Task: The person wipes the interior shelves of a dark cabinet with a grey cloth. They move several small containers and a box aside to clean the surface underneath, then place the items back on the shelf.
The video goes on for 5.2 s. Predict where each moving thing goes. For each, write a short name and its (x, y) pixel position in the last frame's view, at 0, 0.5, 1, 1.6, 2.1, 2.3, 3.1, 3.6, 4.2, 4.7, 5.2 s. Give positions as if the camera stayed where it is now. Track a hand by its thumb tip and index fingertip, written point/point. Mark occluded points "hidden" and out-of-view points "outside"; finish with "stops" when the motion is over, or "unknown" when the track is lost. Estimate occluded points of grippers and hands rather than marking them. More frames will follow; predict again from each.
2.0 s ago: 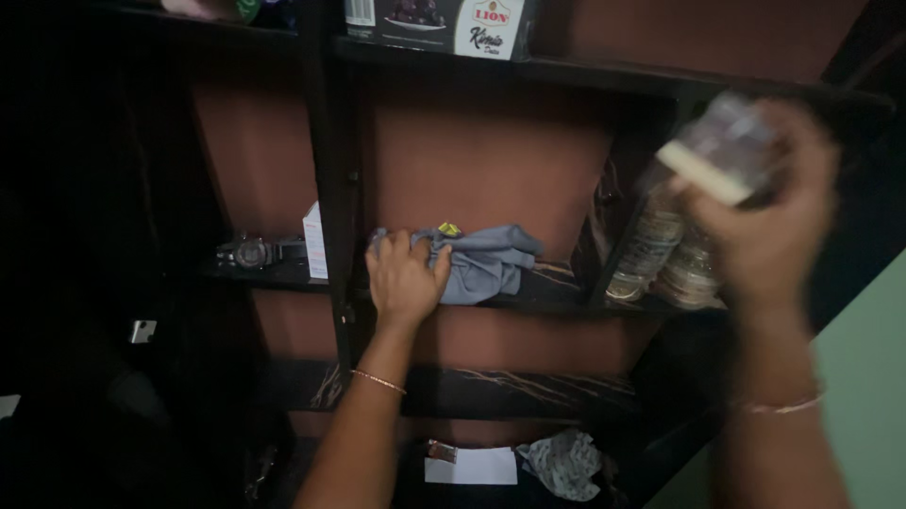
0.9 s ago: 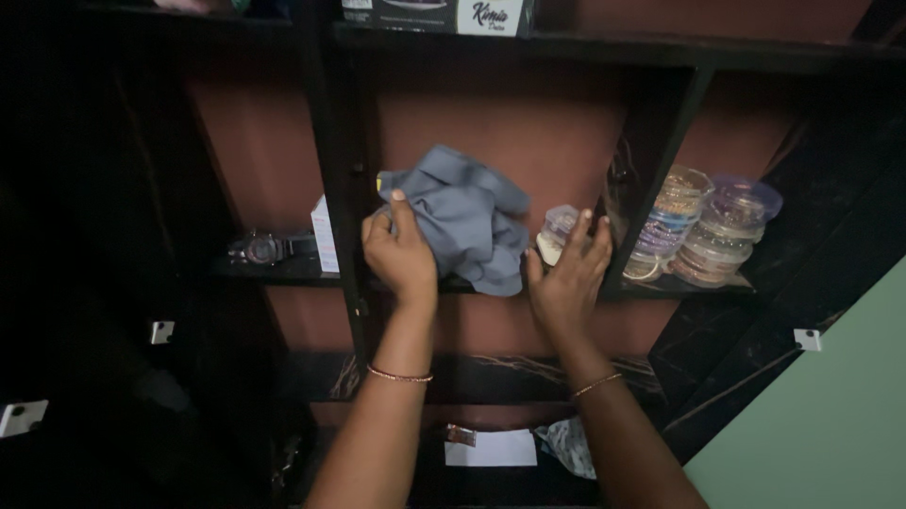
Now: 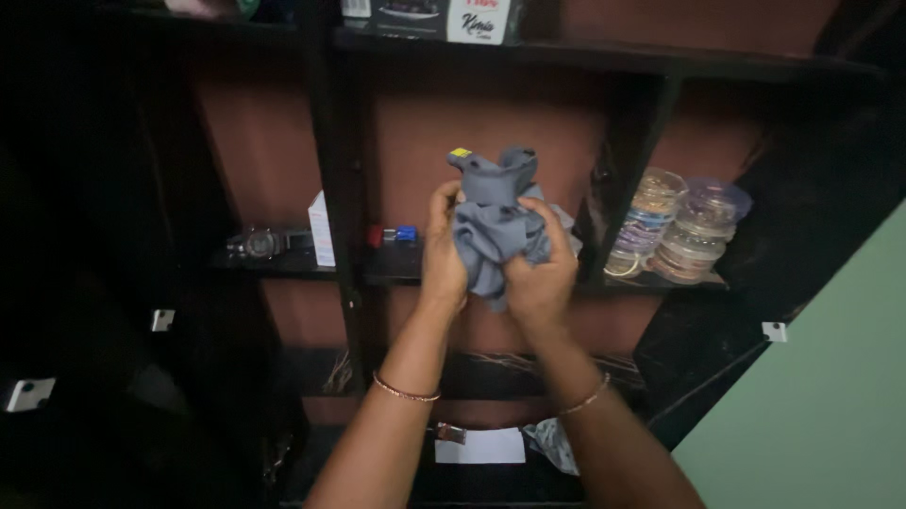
grey cloth with yellow tags: (495, 223) (856, 8) (724, 18) (603, 17) (772, 25) (770, 26) (605, 19) (630, 22) (782, 32) (665, 32) (591, 36)
left hand: (469, 198)/(470, 186) (491, 224)/(480, 212) (497, 230)/(482, 208) (497, 231)/(477, 193) stops
right hand: (500, 233)/(522, 195) (856, 40)/outside (726, 30)/outside (600, 8)/outside (783, 28)/(817, 9) (800, 29)/(845, 17) (618, 13)/outside (660, 11)/(689, 10) (813, 39)/(851, 26) (706, 18)/(728, 20) (626, 12)/(638, 15)

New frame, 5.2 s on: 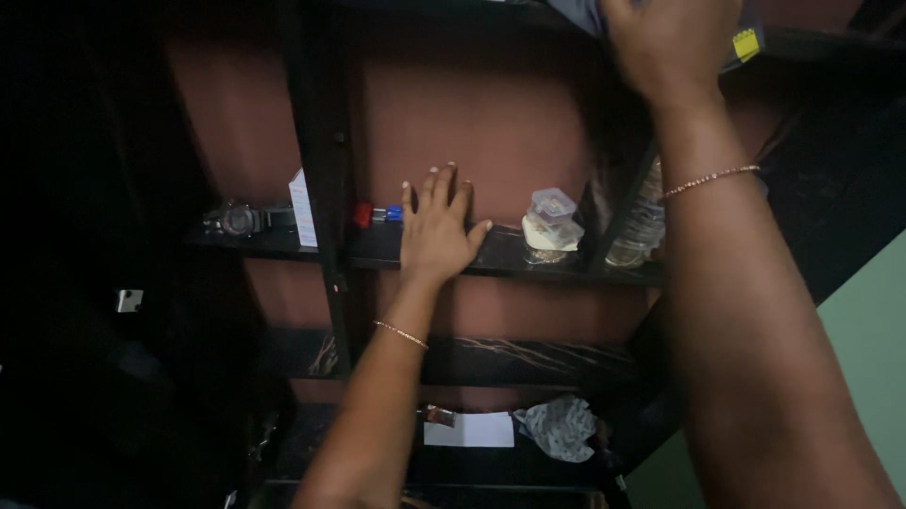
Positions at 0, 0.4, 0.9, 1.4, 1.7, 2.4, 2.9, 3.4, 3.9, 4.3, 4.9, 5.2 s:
grey cloth with yellow tags: (587, 17) (703, 23) (787, 22) (620, 17) (584, 11) (800, 13) (707, 17) (574, 25) (734, 26) (787, 21) (702, 55) (610, 60)
right hand: outside (745, 18)/outside (821, 35)/(858, 11) (658, 4)/outside outside (834, 24)/(871, 3) (735, 20)/outside outside (772, 25)/outside (805, 37)/(860, 16) (662, 141)/(719, 80) (573, 134)/(631, 84)

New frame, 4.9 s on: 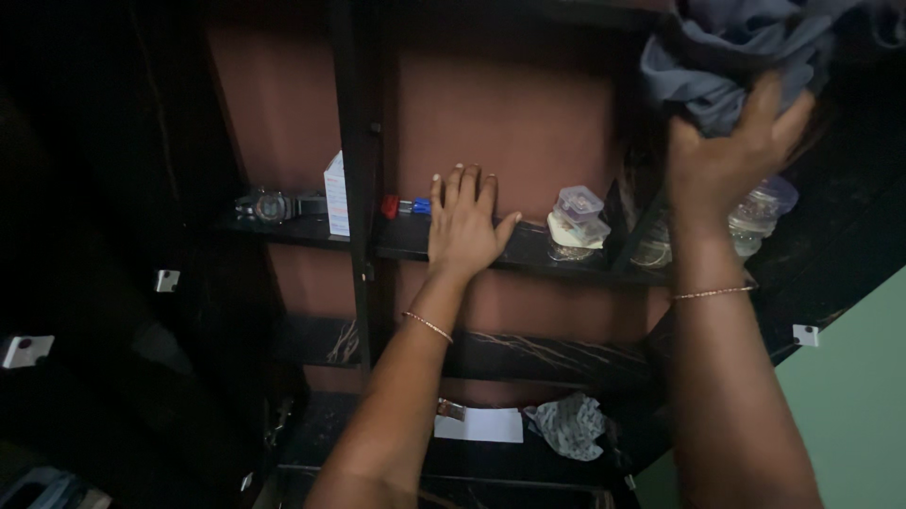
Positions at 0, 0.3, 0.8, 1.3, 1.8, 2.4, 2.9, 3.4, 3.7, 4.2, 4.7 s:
grey cloth with yellow tags: (743, 54) (651, 54) (468, 67) (482, 164) (495, 197) (492, 200) stops
round container with purple lid: (769, 197) (769, 197) (769, 197) (769, 197) (769, 197) (769, 197) (751, 201) (815, 199) outside (905, 35) (863, 30)
left hand: (515, 215)/(488, 174) (514, 216)/(486, 176) (488, 206)/(468, 173) (461, 205)/(418, 163) (515, 223)/(491, 191) (512, 220)/(485, 185) stops
right hand: (695, 138)/(759, 78) (607, 127)/(671, 79) (471, 141)/(488, 89) (466, 210)/(483, 177) (497, 270)/(501, 234) (703, 217)/(779, 172) (729, 219)/(777, 195) (783, 216)/(845, 205) (905, 129)/outside (859, 65)/outside (869, 31)/outside

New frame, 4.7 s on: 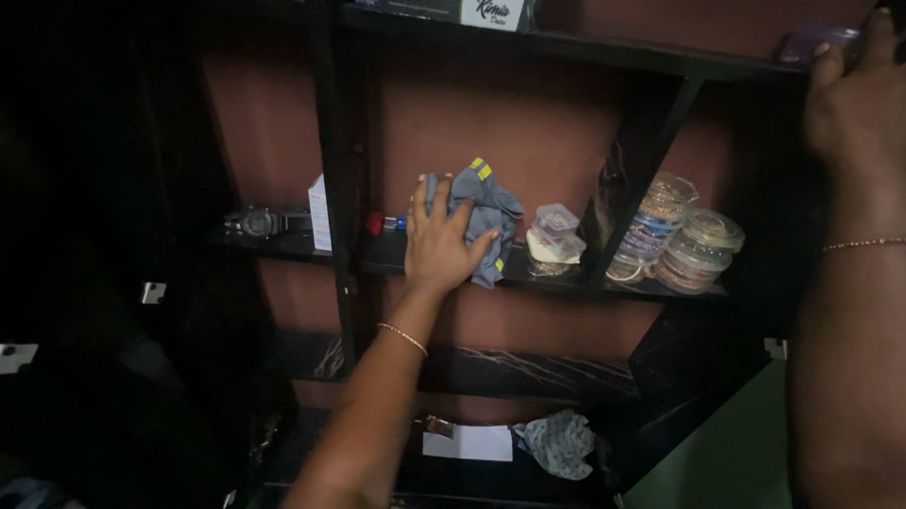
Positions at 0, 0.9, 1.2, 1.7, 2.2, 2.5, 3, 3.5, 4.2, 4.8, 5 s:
round container with purple lid: (818, 48) (853, 44) stops
clear round container of greenish-gold bangles: (708, 238) (706, 231) (713, 236) (905, 91) (865, 9) (855, 0) (894, 6) stops
clear round container of orange bangles: (689, 269) (689, 269) (689, 269) (689, 269) (689, 269) (689, 269) (689, 269) (716, 263) (833, 11) (784, 13) (798, 11)
right hand: (837, 46)/(897, 14) (679, 240)/(736, 213) (685, 248)/(739, 232) (862, 140)/(900, 114) (846, 10)/outside (826, 20)/(883, 5) (725, 237)/(778, 220) (677, 272)/(749, 255) (783, 59)/(881, 1) (752, 36)/outside (755, 32)/outside

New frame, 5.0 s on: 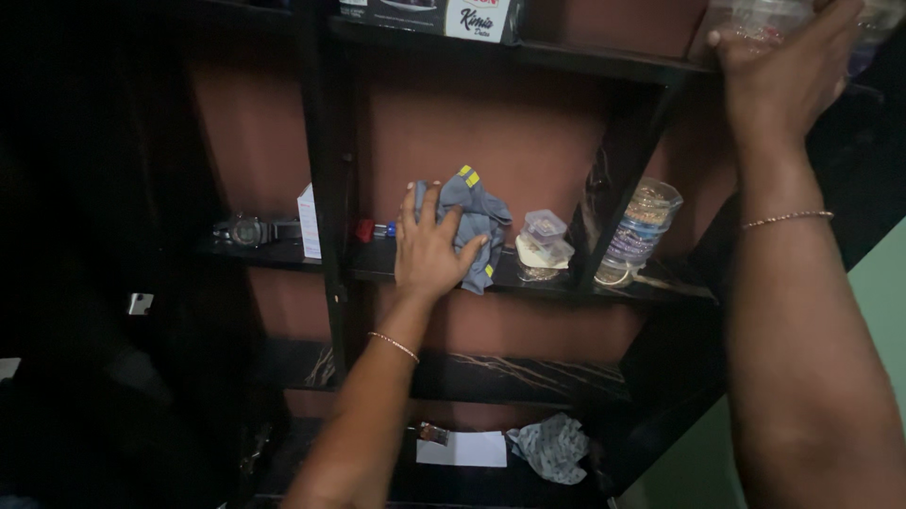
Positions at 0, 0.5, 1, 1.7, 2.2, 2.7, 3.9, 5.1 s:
clear round container of orange bangles: (757, 28) (735, 40) stops
stacked clear containers of blue and gold bangles: (641, 223) (645, 218) (658, 212) (796, 27) (672, 11) (664, 42) (665, 17) (665, 17)
clear round container with a pale bangle: (613, 271) (613, 271) (613, 271) (613, 271) (613, 271) (613, 271) (808, 90) hidden
right hand: (724, 46)/outside (613, 242)/(682, 191) (629, 236)/(704, 196) (805, 18)/(841, 6) (647, 32)/outside (648, 53)/outside (817, 112)/(835, 115) (590, 219)/(612, 204)

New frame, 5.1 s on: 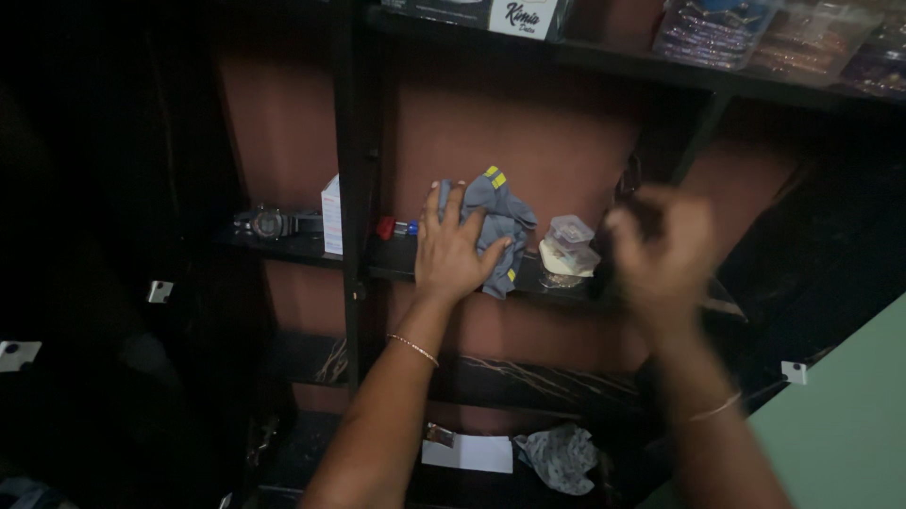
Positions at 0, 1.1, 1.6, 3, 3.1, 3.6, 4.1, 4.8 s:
grey cloth with yellow tags: (493, 223) (489, 222) (493, 224) (491, 224) (492, 222) (496, 222) (677, 196) (647, 251)
stack of small clear plastic boxes: (569, 250) (564, 246) (899, 76) hidden hidden hidden hidden hidden
left hand: (508, 242)/(482, 210) (504, 242)/(479, 208) (507, 243)/(484, 209) (505, 242)/(480, 209) (502, 243)/(478, 209) (485, 231)/(456, 175) (502, 238)/(473, 191) (518, 246)/(488, 236)
right hand: (621, 224)/(644, 210) (539, 257)/(587, 218) (780, 65)/outside (874, 45)/(895, 16) (822, 120)/(838, 95) (481, 263)/(506, 208) (686, 218)/(709, 220) (630, 249)/(661, 220)

